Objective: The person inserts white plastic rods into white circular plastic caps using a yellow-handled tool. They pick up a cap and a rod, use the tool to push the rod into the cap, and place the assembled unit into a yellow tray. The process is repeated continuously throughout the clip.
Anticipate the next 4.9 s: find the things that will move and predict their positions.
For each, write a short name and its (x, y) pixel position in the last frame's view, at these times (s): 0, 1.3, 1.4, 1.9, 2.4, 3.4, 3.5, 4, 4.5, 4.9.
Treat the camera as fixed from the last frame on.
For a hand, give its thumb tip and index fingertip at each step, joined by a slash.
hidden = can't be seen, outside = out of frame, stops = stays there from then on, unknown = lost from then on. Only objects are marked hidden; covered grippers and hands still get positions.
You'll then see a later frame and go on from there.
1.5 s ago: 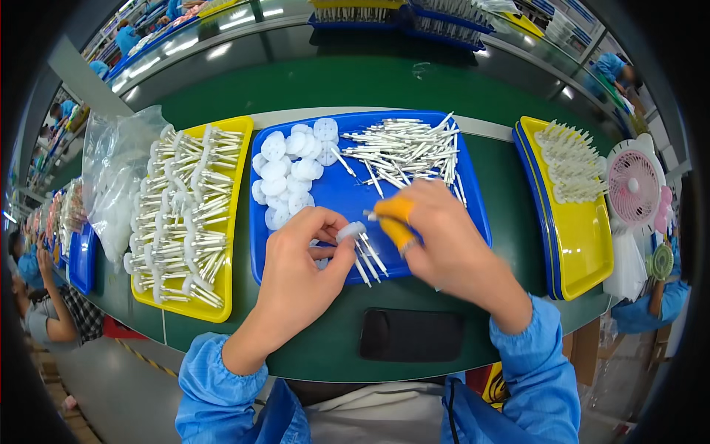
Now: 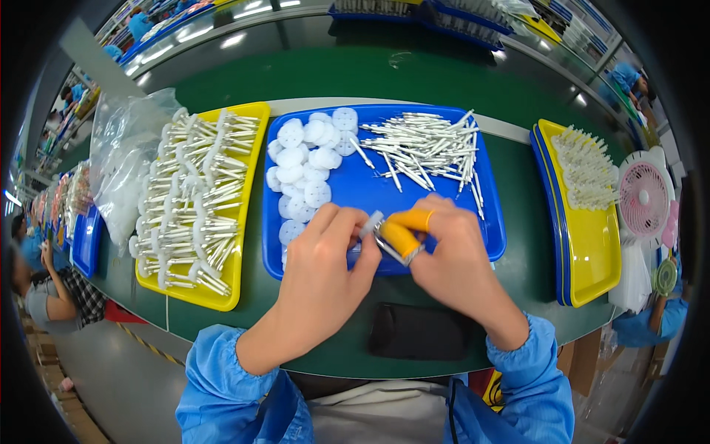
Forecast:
white round plastic cap: hidden hidden hidden hidden hidden (388, 233) (390, 234) (391, 231) (393, 240) (390, 248)
white round plastic cap: (345, 119) (345, 119) (345, 119) (355, 115) (378, 124) stops
white plastic rod: hidden (422, 220) (420, 219) (419, 215) (422, 210) (417, 239) (410, 244) (408, 246) (406, 247) (403, 254)
white plastic rod: (363, 154) (363, 154) (363, 154) (363, 154) (362, 158) (393, 186) stops
left hand: (370, 239)/(366, 225) (341, 172)/(340, 151) (343, 156)/(346, 134) (343, 149)/(356, 123) (344, 162)/(347, 148) (387, 233)/(387, 224) (393, 238)/(392, 232) (385, 241)/(382, 225) (390, 252)/(388, 239) (389, 261)/(389, 245)
right hand: (405, 247)/(392, 230) (439, 242)/(426, 220) (437, 240)/(426, 218) (433, 237)/(426, 216) (436, 234)/(429, 212) (429, 269)/(421, 236) (426, 271)/(417, 240) (425, 273)/(420, 248) (427, 282)/(418, 256) (423, 285)/(417, 263)

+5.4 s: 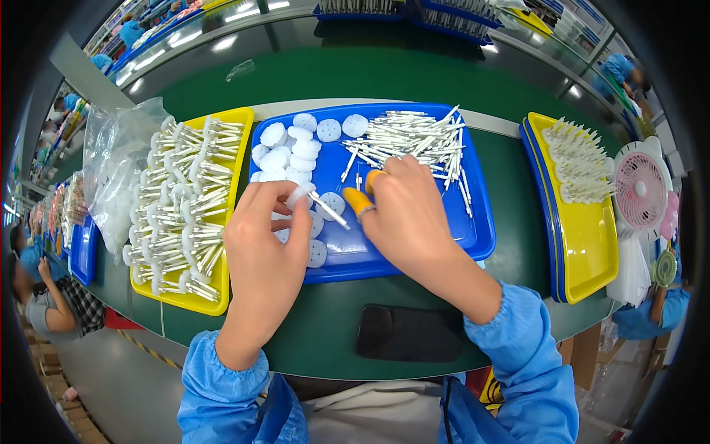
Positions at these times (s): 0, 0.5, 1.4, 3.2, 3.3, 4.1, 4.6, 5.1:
white round plastic cap: (300, 194) (353, 227) (363, 238) (363, 240) (363, 240) (349, 225) (360, 229) (366, 233)
white plastic rod: (330, 211) (380, 258) hidden hidden hidden hidden hidden hidden
white plastic rod: (358, 182) (368, 238) (376, 244) hidden hidden hidden hidden hidden
white plastic rod: (348, 165) (348, 165) (348, 165) (382, 245) (382, 245) (375, 245) hidden hidden
left hand: (303, 201)/(300, 194) (353, 234)/(352, 221) (360, 249)/(357, 237) (362, 248)/(360, 237) (362, 250)/(360, 239) (350, 237)/(347, 223) (359, 237)/(356, 224) (366, 246)/(362, 235)
right hand: (373, 207)/(376, 202) (401, 265)/(379, 234) (402, 276)/(389, 259) (414, 273)/(393, 246) (413, 274)/(394, 248) (398, 205)/(399, 192) (408, 265)/(384, 234) (417, 269)/(400, 244)

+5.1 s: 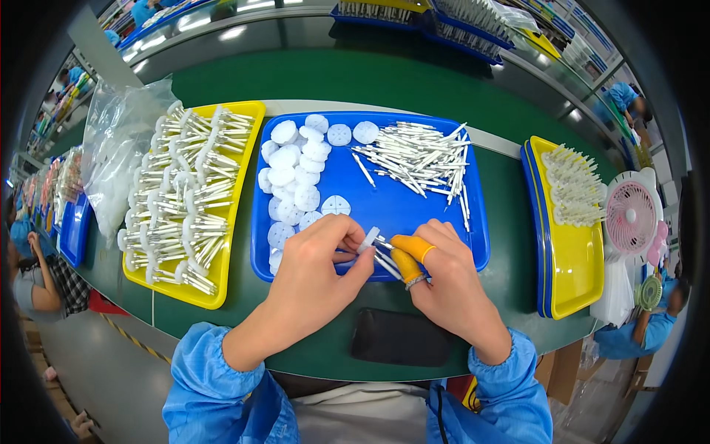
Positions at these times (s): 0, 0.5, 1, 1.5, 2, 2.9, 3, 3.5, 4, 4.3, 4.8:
white round plastic cap: (368, 239) (380, 242) (280, 194) (167, 154) hidden hidden hidden hidden hidden hidden hidden
white round plastic cap: (338, 134) (338, 134) (338, 134) (338, 134) (337, 147) (335, 175) (346, 195) (374, 236) (373, 242) (373, 249) (356, 225)
white plastic rod: hidden hidden hidden hidden hidden (366, 193) (382, 215) (387, 252) (393, 249) (385, 256) (379, 244)
left hand: (367, 251)/(364, 240) (377, 262)/(372, 247) (288, 195)/(277, 188) (169, 157)/(162, 157) (351, 138)/(358, 118) (337, 174)/(333, 168) (347, 190)/(343, 179) (373, 243)/(371, 230) (374, 254)/(369, 240) (373, 259)/(373, 245) (353, 235)/(353, 222)
right hand: (413, 276)/(399, 251) (404, 268)/(396, 251) (411, 242)/(409, 226) (397, 252)/(397, 234) (385, 261)/(382, 241) (381, 204)/(377, 192) (402, 228)/(394, 214) (408, 283)/(395, 255) (414, 279)/(400, 252) (406, 286)/(398, 270) (415, 310)/(410, 284)

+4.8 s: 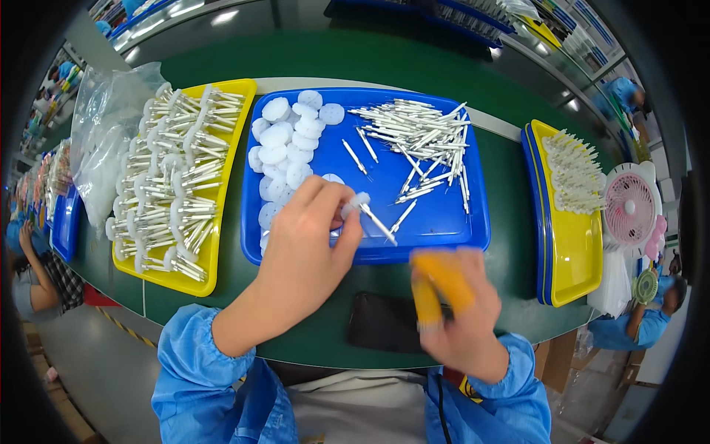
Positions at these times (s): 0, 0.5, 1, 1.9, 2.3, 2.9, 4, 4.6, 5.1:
white round plastic cap: (355, 204) (346, 191) (369, 211) (374, 227) (357, 206) (369, 217) (373, 224) (362, 210) (364, 210)
white plastic rod: (379, 224) (374, 211) (388, 243) hidden hidden hidden hidden hidden hidden
white plastic rod: (404, 215) (404, 215) (393, 226) (387, 236) (381, 227) hidden hidden hidden hidden
white plastic rod: hidden hidden (425, 193) (425, 193) (413, 198) (394, 225) (391, 232) (391, 232) hidden
white plastic rod: hidden hidden hidden hidden hidden hidden hidden (418, 192) (409, 208)
left hand: (352, 215)/(352, 201) (349, 198)/(344, 181) (366, 220)/(372, 205) (372, 239)/(370, 227) (355, 217)/(354, 206) (371, 226)/(367, 217) (371, 234)/(369, 222) (359, 220)/(360, 209) (362, 221)/(357, 211)
right hand: (417, 295)/(413, 267) (431, 257)/(416, 234) (417, 263)/(400, 230) (410, 270)/(405, 257) (424, 224)/(414, 202) (415, 266)/(399, 234) (404, 271)/(396, 250) (430, 220)/(423, 199) (434, 227)/(426, 210)

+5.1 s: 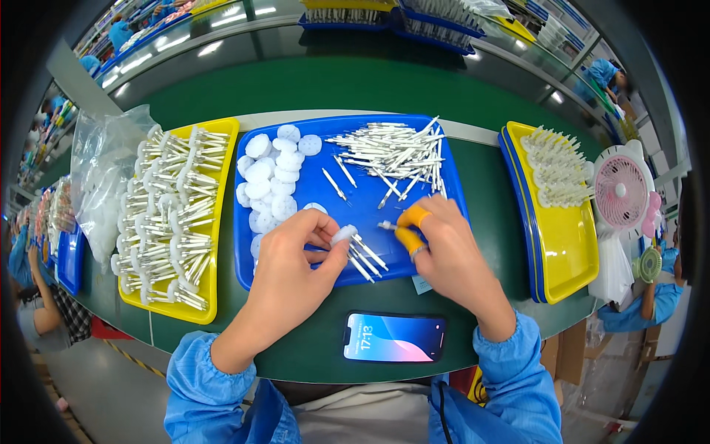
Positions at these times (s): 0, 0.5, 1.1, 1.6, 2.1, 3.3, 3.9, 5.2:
white round plastic cap: (344, 234) (350, 238) (351, 246) (232, 195) hidden hidden hidden hidden
white round plastic cap: (314, 211) (314, 211) (314, 211) (314, 211) (314, 211) (354, 240) (361, 256) (355, 244)
white plastic rod: (389, 226) (375, 244) (365, 250) hidden hidden hidden hidden hidden
white plastic rod: hidden hidden hidden hidden (388, 193) (375, 248) (371, 260) hidden
white plastic rod: hidden hidden (423, 216) (423, 216) (423, 216) (423, 216) (423, 216) (373, 246)
left hand: (344, 244)/(338, 235) (347, 247)/(348, 235) (346, 258)/(346, 246) (233, 204)/(224, 198) (193, 193)/(182, 182) (357, 250)/(352, 236) (356, 269)/(355, 254) (355, 254)/(352, 242)
right hand: (416, 241)/(406, 226) (405, 268)/(382, 241) (389, 279)/(376, 261) (394, 247)/(393, 227) (400, 224)/(390, 209) (399, 281)/(387, 257) (390, 287)/(380, 269) (403, 276)/(382, 251)

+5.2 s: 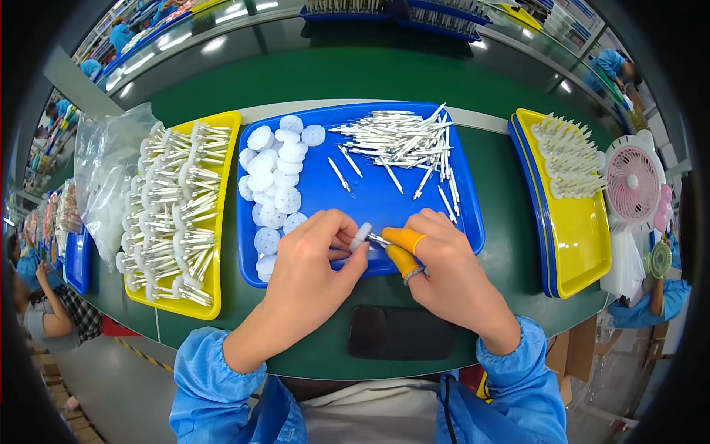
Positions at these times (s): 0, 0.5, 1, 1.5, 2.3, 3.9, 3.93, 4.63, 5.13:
white round plastic cap: (361, 236) (366, 244) (350, 230) (360, 233) (359, 240) (354, 229) (354, 228) (355, 228) (170, 270)
white plastic rod: (379, 239) (377, 250) (372, 256) hidden hidden hidden hidden hidden hidden
white plastic rod: (423, 183) (423, 183) (423, 197) (376, 241) (372, 245) hidden hidden hidden hidden
white plastic rod: (393, 178) (393, 178) (393, 178) (393, 178) (393, 178) (369, 233) (369, 233) hidden hidden
left hand: (361, 246)/(357, 234) (358, 257)/(360, 245) (349, 238)/(347, 228) (360, 241)/(360, 228) (360, 253)/(356, 240) (352, 238)/(348, 228) (353, 239)/(348, 229) (352, 243)/(346, 233) (174, 277)/(167, 273)
right hand: (411, 269)/(388, 243) (397, 279)/(389, 264) (434, 209)/(422, 198) (411, 267)/(383, 244) (396, 277)/(390, 264) (404, 262)/(382, 238) (402, 263)/(381, 241) (383, 252)/(374, 231) (385, 246)/(383, 230)

